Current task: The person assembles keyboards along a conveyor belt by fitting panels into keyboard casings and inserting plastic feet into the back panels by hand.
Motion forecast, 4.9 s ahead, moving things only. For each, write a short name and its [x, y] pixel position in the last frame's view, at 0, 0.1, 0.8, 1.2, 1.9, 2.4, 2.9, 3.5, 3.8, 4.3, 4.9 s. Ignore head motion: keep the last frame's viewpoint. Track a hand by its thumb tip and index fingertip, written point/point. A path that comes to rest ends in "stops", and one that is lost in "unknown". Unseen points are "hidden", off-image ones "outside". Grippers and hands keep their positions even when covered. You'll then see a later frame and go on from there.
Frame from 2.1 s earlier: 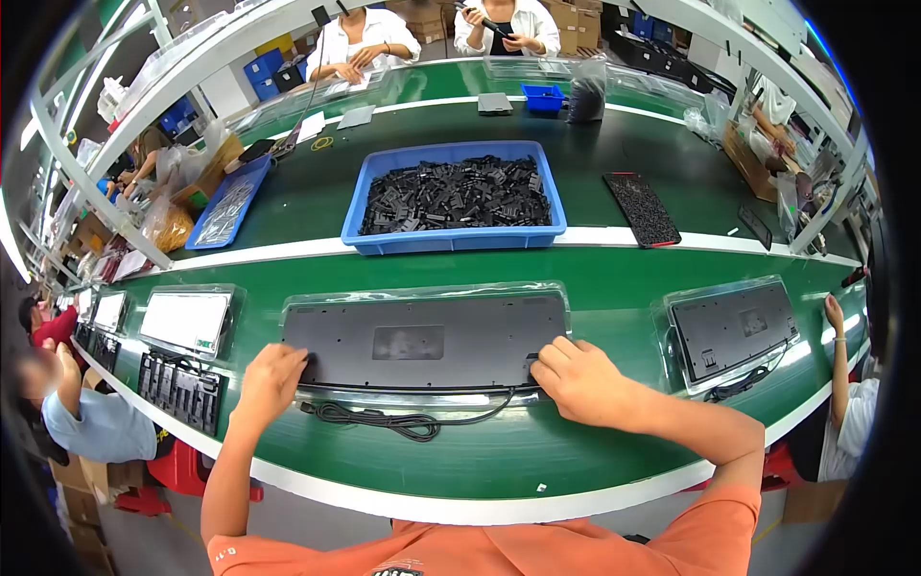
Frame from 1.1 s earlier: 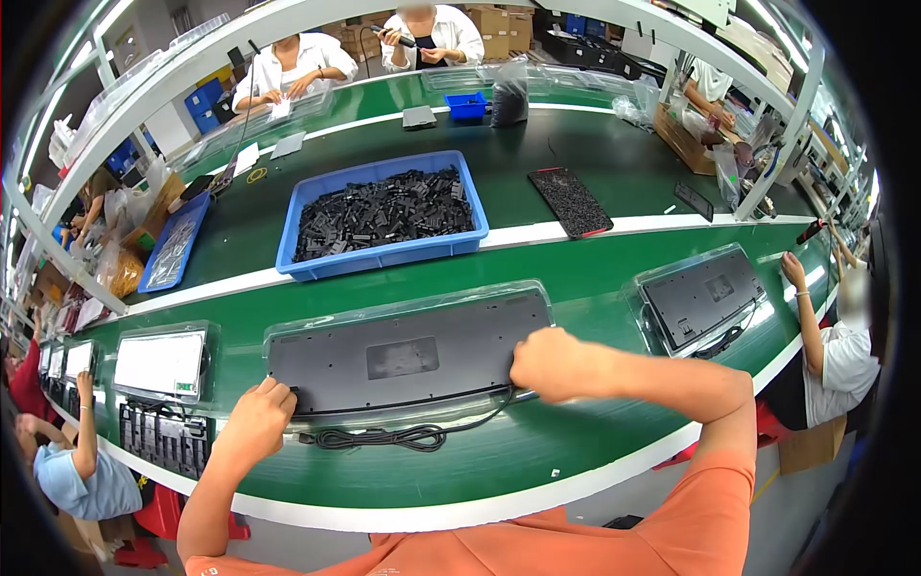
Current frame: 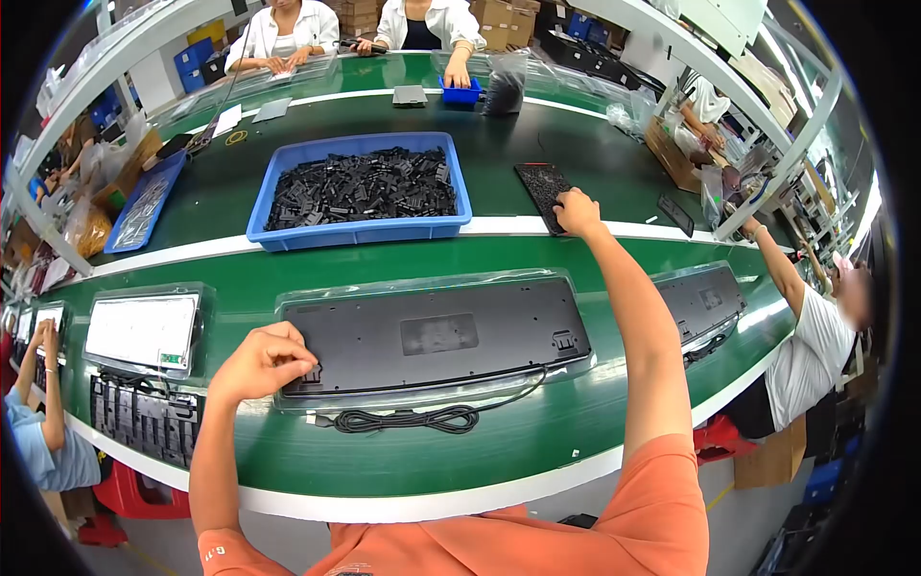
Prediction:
black keyboard back panel: [144, 418] [144, 418] [144, 418] [144, 418] [161, 423] [171, 417] [178, 406] [198, 310] [207, 322] [241, 327] [317, 350]
left hand: [306, 369]/[314, 363] [312, 366]/[319, 361] [237, 325]/[238, 318] [236, 339]/[236, 327] [161, 349]/[158, 355] [141, 453]/[135, 411] [150, 408]/[128, 405] [187, 289]/[167, 274] [208, 298]/[190, 280] [246, 308]/[232, 291] [328, 200]/[318, 206]
right hand: [562, 204]/[562, 205] [563, 205]/[564, 206] [459, 221]/[462, 223] [309, 345]/[306, 343] [216, 478]/[204, 456] [217, 444]/[227, 427] [259, 376]/[248, 377] [288, 301]/[298, 274] [303, 315]/[310, 278] [337, 324]/[338, 298] [399, 207]/[401, 206]

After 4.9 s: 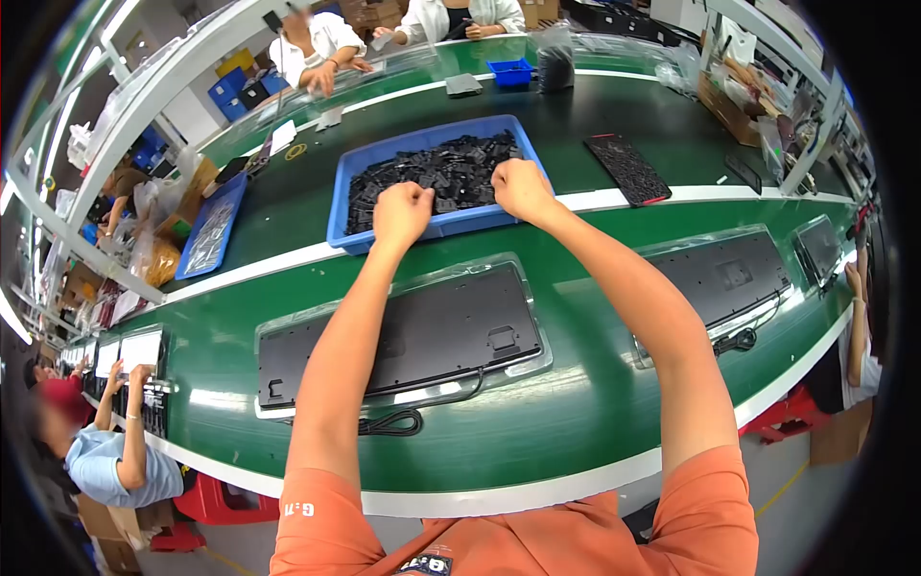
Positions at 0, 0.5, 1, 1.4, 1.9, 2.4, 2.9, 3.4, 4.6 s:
small black plastic foot: hidden [435, 287] [468, 307] [446, 330] [420, 358] [394, 385] [416, 382] [439, 377] [500, 373]
small black plastic foot: hidden hidden hidden [531, 325] [608, 330] [642, 321] [680, 310] [680, 310] hidden
left hand: [429, 194]/[418, 202] [430, 286]/[429, 285] [472, 318]/[466, 306] [437, 321]/[441, 302] [370, 398]/[370, 386] [383, 407]/[381, 399] [403, 405]/[405, 403] [431, 386]/[427, 383] [394, 354]/[393, 354]
right hand: [503, 193]/[503, 192] [491, 194]/[496, 195] [501, 262]/[488, 239] [555, 312]/[541, 301] [626, 337]/[620, 323] [652, 331]/[648, 324] [629, 253]/[636, 247] [634, 180]/[637, 182] [618, 178]/[623, 182]

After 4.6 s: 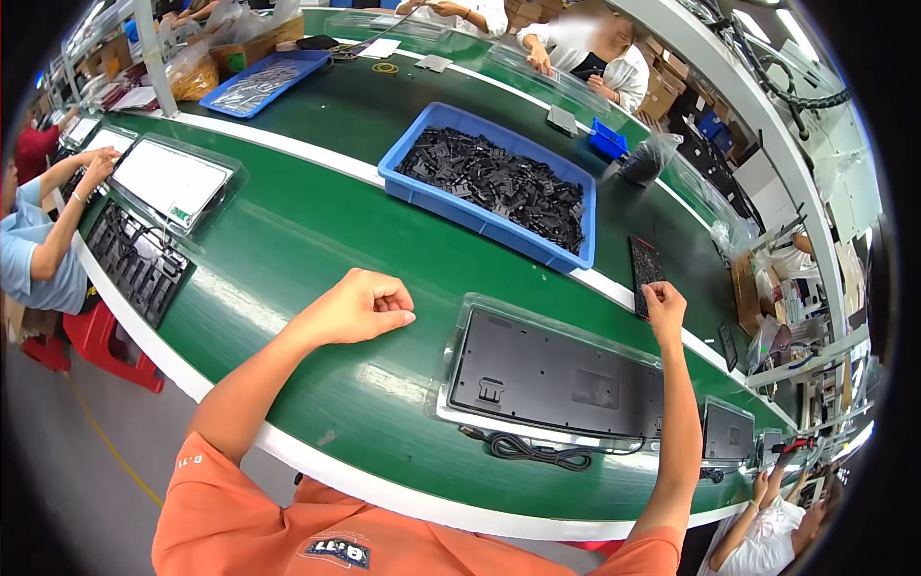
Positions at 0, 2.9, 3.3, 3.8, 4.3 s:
black keyboard back panel: [140, 262] hidden [166, 274] [191, 240] [242, 221]

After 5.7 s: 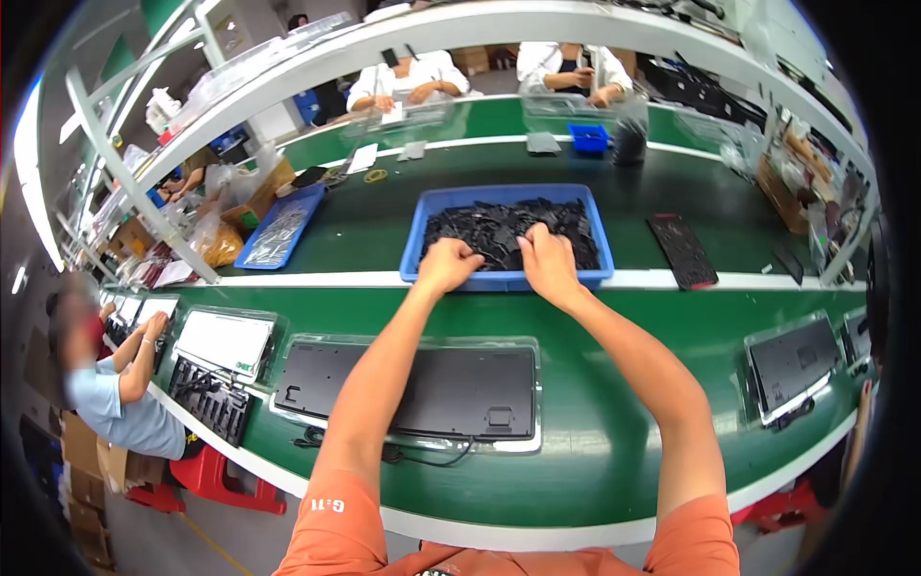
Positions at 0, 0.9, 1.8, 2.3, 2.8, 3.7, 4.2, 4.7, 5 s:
small black plastic foot: hidden [438, 374] [373, 410] [392, 409] [421, 420] stops
small black plastic foot: hidden hidden [631, 413] [651, 414] stops
left hand: [476, 260]/[466, 268] [430, 382]/[423, 375] [351, 426]/[359, 420] [372, 413]/[370, 411] [465, 543]/[481, 527] [523, 493]/[515, 433] [432, 491]/[437, 457] [249, 465]/[241, 439] [256, 457]/[242, 435]
right hand: [524, 245]/[532, 246] [523, 386]/[517, 383] [607, 431]/[607, 427] [634, 321]/[641, 315] [675, 264]/[675, 265] [683, 260]/[686, 263] [675, 245]/[676, 242] [492, 369]/[496, 373] [435, 400]/[437, 404]

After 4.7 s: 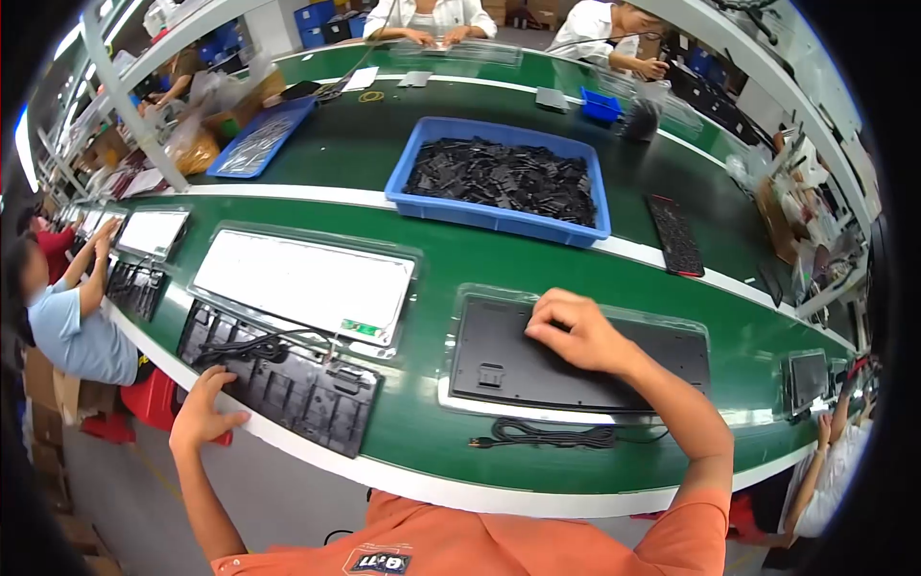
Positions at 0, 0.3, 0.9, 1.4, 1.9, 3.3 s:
black keyboard back panel: [281, 377] [281, 377] [281, 377] [300, 396] [324, 403] [437, 303]
left hand: [241, 416]/[231, 386] [249, 406]/[231, 381] [252, 397]/[236, 378] [253, 410]/[241, 384] [259, 420]/[244, 398] [410, 268]/[404, 238]
right hand: [537, 322]/[539, 326] [477, 349]/[478, 352] [506, 347]/[499, 345] [494, 325]/[483, 319] [457, 362]/[441, 364] [559, 311]/[560, 279]

